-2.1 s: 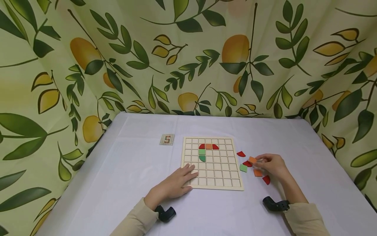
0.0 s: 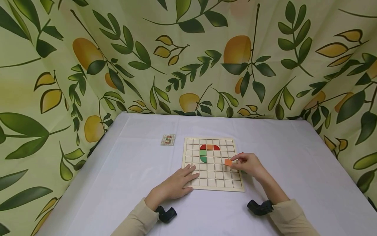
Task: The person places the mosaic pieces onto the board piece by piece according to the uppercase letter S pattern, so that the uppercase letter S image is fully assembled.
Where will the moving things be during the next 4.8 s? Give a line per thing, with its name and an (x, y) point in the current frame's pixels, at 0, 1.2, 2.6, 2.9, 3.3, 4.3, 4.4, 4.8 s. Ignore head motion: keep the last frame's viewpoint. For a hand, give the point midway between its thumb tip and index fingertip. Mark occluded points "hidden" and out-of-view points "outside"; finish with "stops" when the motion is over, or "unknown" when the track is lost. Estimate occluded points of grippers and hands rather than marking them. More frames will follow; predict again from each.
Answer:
orange square tile: (228, 162) (218, 161) (210, 159) stops
right hand: (233, 165) (223, 164) (215, 161) (215, 161) (215, 161) (218, 161) (219, 161) (225, 162)

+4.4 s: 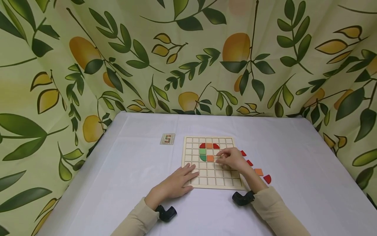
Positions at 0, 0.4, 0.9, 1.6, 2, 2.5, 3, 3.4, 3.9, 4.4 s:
right hand: (219, 160) (224, 161) (233, 162) (246, 165) (254, 168) (265, 172) (272, 177) (272, 180) (269, 180) (269, 180)

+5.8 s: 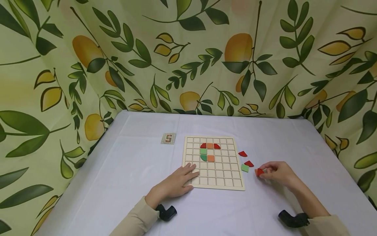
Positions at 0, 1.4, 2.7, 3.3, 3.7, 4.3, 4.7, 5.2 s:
red quarter-circle tile: (260, 172) (247, 166) (237, 163) (232, 162) (229, 161) (224, 160) (221, 159) (219, 159)
right hand: (264, 175) (248, 169) (239, 165) (234, 164) (231, 163) (226, 162) (223, 161) (221, 161)

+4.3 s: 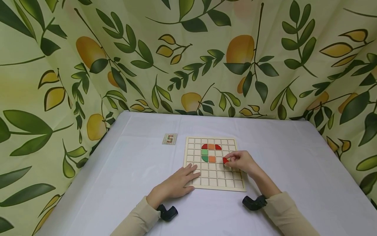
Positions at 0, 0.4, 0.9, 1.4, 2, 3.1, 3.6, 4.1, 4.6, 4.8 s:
right hand: (228, 163) (225, 162) (222, 162) (222, 161) (220, 161) (225, 162) (231, 163) (238, 166) (243, 170) (245, 170)

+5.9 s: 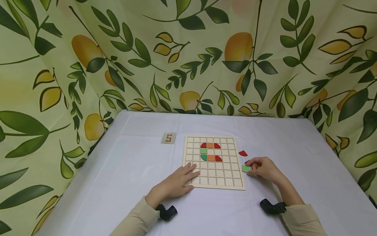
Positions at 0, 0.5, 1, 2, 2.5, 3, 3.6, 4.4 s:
light green square tile: (246, 168) (246, 169) (246, 168) (236, 165) (231, 165) (226, 165) (221, 166) (219, 165)
right hand: (249, 172) (252, 173) (252, 173) (241, 168) (236, 168) (231, 168) (226, 169) (224, 168)

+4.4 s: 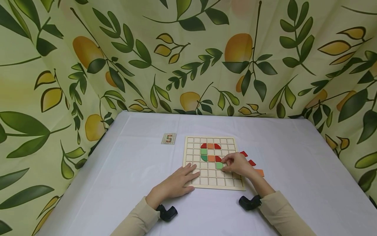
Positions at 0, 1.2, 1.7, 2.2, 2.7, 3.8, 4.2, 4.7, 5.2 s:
right hand: (224, 169) (230, 169) (239, 169) (248, 166) (253, 164) (252, 166) stops

